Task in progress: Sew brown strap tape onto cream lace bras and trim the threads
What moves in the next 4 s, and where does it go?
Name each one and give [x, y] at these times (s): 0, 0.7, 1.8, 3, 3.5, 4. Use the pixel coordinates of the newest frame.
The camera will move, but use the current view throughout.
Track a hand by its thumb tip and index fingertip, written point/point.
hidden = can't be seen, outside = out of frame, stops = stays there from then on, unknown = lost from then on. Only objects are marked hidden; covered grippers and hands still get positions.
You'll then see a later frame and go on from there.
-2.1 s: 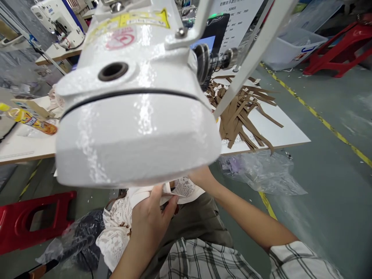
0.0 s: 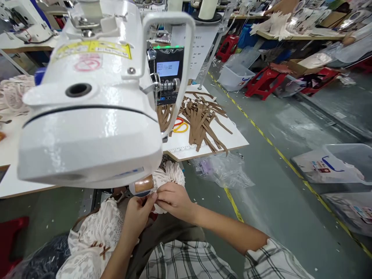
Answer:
cream lace bra with brown strap: [160, 198] [153, 202] [147, 211] [183, 197] [194, 205] [158, 241]
red and yellow scissors: [178, 126] hidden [174, 219] [178, 127] stops
left hand: [155, 194]/[152, 209] [144, 200]/[147, 204] [138, 205]/[141, 213] unknown

